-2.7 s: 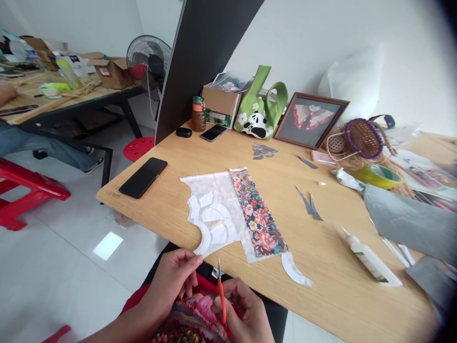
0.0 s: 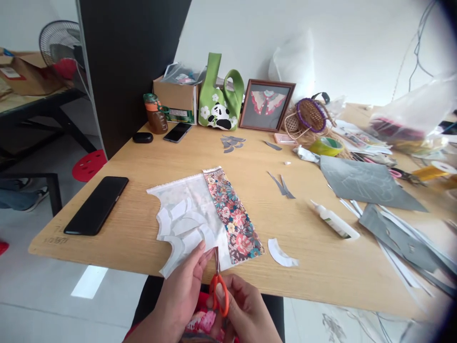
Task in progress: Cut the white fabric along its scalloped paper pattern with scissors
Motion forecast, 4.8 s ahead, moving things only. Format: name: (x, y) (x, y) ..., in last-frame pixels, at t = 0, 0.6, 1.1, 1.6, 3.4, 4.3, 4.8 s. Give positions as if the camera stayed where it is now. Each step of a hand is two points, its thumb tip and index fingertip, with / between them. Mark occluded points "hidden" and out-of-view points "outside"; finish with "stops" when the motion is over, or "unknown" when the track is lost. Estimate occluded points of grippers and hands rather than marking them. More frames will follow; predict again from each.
orange-handled scissors: (218, 282) (215, 276) (214, 267) (216, 265) (215, 261) (219, 261) (220, 261)
left hand: (209, 242)/(204, 241) (208, 237)/(214, 239) (211, 235)/(217, 244) (215, 236)/(216, 253) unknown
right hand: (215, 281)/(211, 298) (211, 271)/(209, 292) (209, 264)/(205, 279) (211, 258)/(206, 274) (210, 256)/(206, 274) (215, 256)/(214, 273) (216, 257)/(219, 279)

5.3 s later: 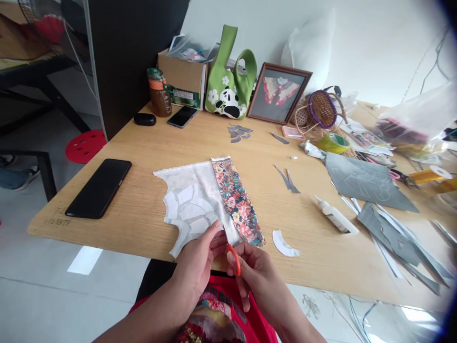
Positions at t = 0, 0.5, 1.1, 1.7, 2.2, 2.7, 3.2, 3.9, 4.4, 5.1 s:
orange-handled scissors: (231, 252) (230, 248) (230, 249) (229, 248) (227, 245) (227, 245) (225, 243) (225, 243) (219, 242) (218, 240)
left hand: (223, 223)/(226, 224) (225, 224)/(226, 232) (224, 223)/(225, 227) (225, 228)/(223, 230) (223, 227)/(222, 233) (223, 226)/(222, 233) (223, 228)/(222, 233) (220, 222)/(219, 231) (213, 213)/(208, 209) (216, 214)/(209, 212)
right hand: (228, 250)/(231, 268) (224, 250)/(230, 263) (227, 248)/(230, 266) (223, 248)/(229, 264) (224, 245)/(229, 262) (222, 245)/(229, 262) (223, 241)/(226, 259) (220, 244)/(226, 260) (212, 241)/(222, 256) (211, 240)/(216, 252)

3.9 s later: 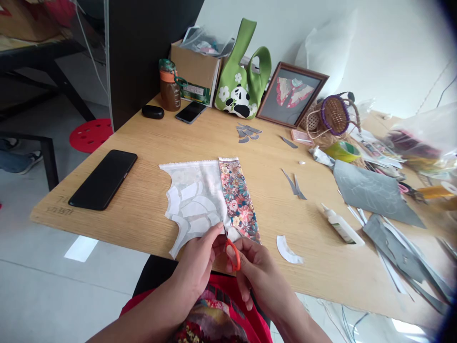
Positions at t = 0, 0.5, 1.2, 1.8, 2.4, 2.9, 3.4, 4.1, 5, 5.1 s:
orange-handled scissors: (231, 246) (224, 245) (224, 242) (225, 241) (225, 241) (225, 242) (225, 239) stops
left hand: (226, 224)/(225, 233) (220, 214)/(214, 209) (223, 215)/(215, 213) (223, 218)/(220, 219) (226, 218)/(223, 222) (223, 222)/(221, 224) (222, 222)/(222, 227) (227, 223)/(222, 234) (226, 225)/(221, 237) unknown
right hand: (227, 247)/(230, 263) (219, 243)/(226, 258) (217, 242)/(220, 253) (221, 238)/(221, 253) (224, 239)/(225, 257) (217, 242)/(222, 255) (219, 240)/(222, 252) stops

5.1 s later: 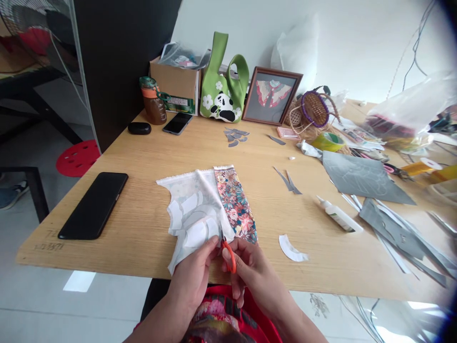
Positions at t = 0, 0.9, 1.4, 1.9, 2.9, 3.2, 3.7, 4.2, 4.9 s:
right hand: (220, 252)/(226, 261) (221, 249)/(229, 257) (221, 251)/(228, 259) (221, 247)/(229, 255) (217, 245)/(225, 256) (214, 255)/(223, 262) (215, 247)/(221, 259) stops

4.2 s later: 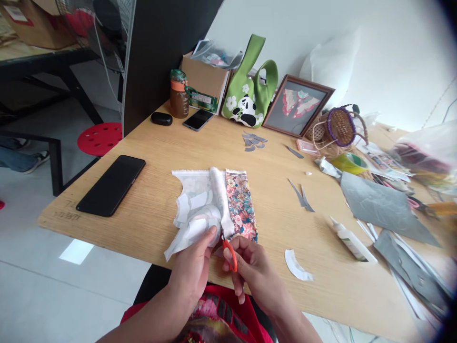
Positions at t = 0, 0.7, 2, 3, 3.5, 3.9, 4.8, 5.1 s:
orange-handled scissors: (228, 247) (228, 247) (222, 244) (219, 198) stops
white and floral fabric with paper patterns: (216, 207) (217, 208) (210, 210) (209, 187) (206, 189) (202, 187) stops
left hand: (223, 226)/(214, 224) (224, 228)/(216, 230) (210, 217)/(200, 206) (213, 179)/(210, 168) (209, 179)/(206, 168) (207, 177)/(205, 168) (207, 180)/(206, 169) (208, 180)/(207, 170)
right hand: (223, 247)/(227, 259) (226, 247)/(230, 260) (216, 248)/(225, 256) (217, 199)/(220, 206) (215, 200)/(220, 206) (218, 199)/(221, 207) stops

